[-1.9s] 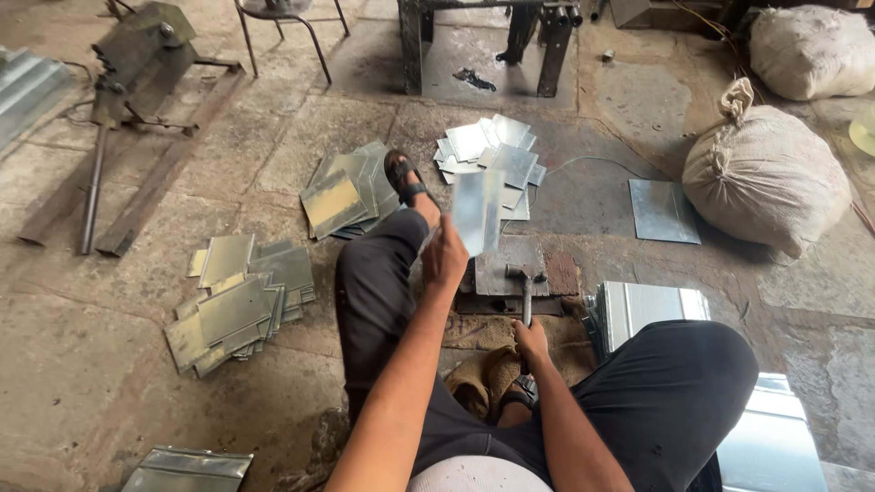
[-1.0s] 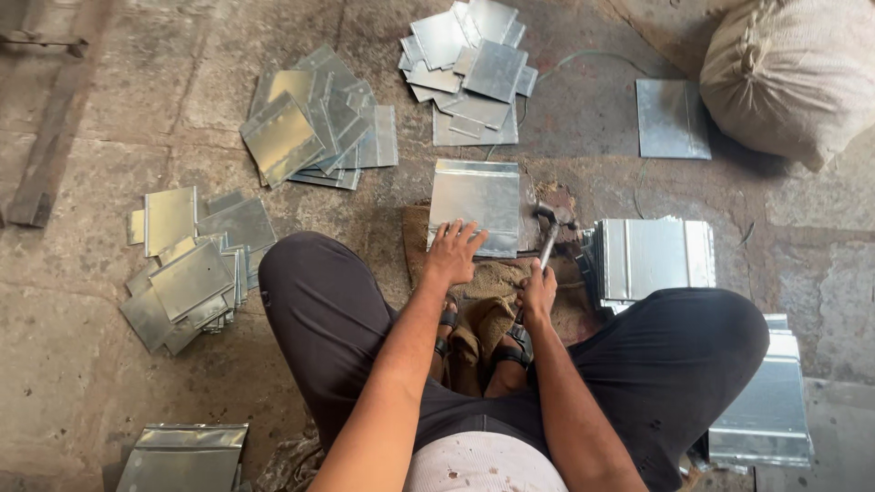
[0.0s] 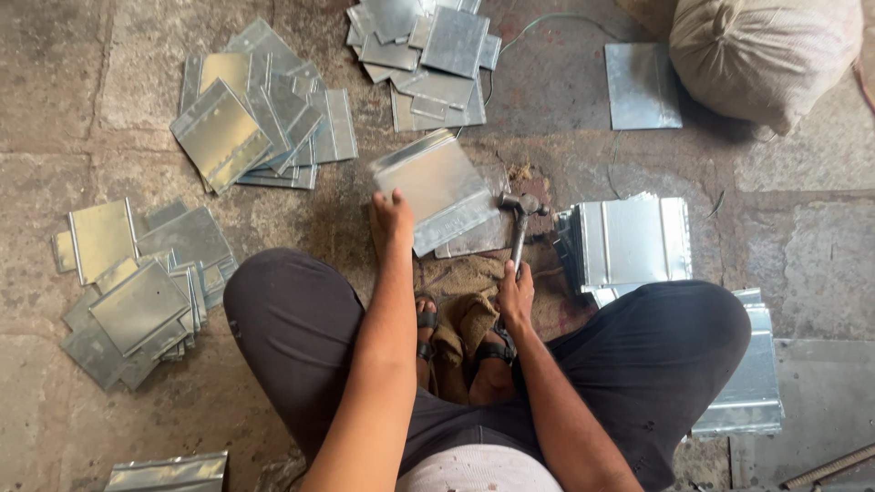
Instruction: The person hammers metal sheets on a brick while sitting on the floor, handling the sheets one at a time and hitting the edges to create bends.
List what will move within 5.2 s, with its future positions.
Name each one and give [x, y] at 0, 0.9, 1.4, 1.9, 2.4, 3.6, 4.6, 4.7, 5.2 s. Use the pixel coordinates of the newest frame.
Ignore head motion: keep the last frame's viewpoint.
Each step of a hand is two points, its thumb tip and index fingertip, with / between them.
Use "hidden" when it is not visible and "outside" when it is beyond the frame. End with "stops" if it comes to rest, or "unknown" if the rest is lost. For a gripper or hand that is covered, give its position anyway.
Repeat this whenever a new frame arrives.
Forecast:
ball-peen hammer: [520, 235] [488, 231] [491, 218] [501, 234] [566, 213] [511, 237] [737, 284] [746, 308] [708, 176]
galvanized metal sheet with creased edges: [433, 193] [455, 204] [440, 195] [435, 202] [443, 195] [447, 191] [453, 199] [453, 202] [453, 210]
left hand: [397, 190]/[384, 193] [440, 201]/[394, 161] [425, 201]/[370, 198] [420, 210]/[374, 202] [427, 201]/[380, 201] [434, 198]/[381, 197] [437, 207]/[391, 204] [437, 207]/[392, 204] [437, 214]/[390, 211]
right hand: [510, 263]/[507, 265] [483, 263]/[494, 251] [497, 252]/[498, 255] [503, 260]/[497, 276] [551, 260]/[541, 272] [518, 276]/[515, 295] [646, 293]/[623, 261] [647, 302]/[626, 266] [629, 239]/[596, 237]

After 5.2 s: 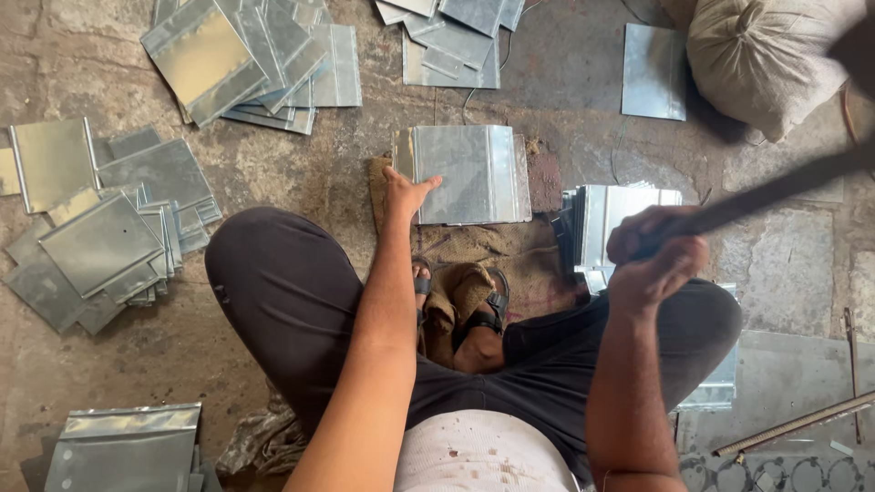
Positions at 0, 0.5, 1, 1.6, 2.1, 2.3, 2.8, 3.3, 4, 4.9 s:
ball-peen hammer: [772, 191] [580, 160] [509, 202] [555, 196] [689, 207] [518, 198] [613, 231] [569, 217] [490, 213] [580, 164]
left hand: [439, 179]/[387, 169] [439, 180]/[389, 173] [440, 181]/[394, 174] [436, 188]/[393, 183] [434, 177]/[393, 179] [433, 174]/[390, 175] [432, 169]/[390, 170] [434, 162]/[387, 159] [432, 190]/[386, 176] [437, 195]/[397, 187]
right hand: [677, 245]/[633, 234] [585, 226]/[562, 238] [525, 235]/[516, 241] [549, 234]/[531, 238] [625, 243]/[590, 234] [533, 237]/[525, 244] [578, 267]/[557, 261] [552, 260]/[538, 263] [500, 249]/[498, 261] [554, 205]/[538, 213]

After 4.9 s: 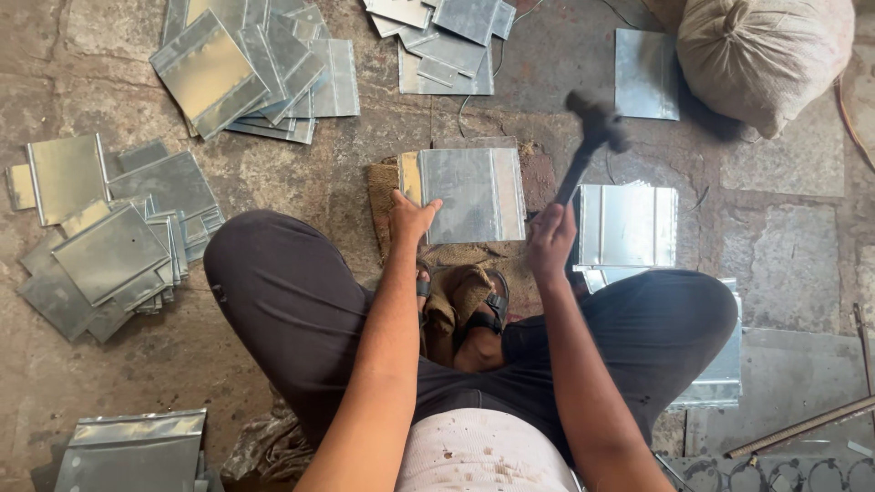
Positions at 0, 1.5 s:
ball-peen hammer: [577, 167] [513, 227]
galvanized metal sheet with creased edges: [462, 195] [437, 155]
left hand: [439, 203]/[400, 196] [422, 162]/[358, 153]
right hand: [553, 207]/[538, 216] [541, 221]/[556, 207]

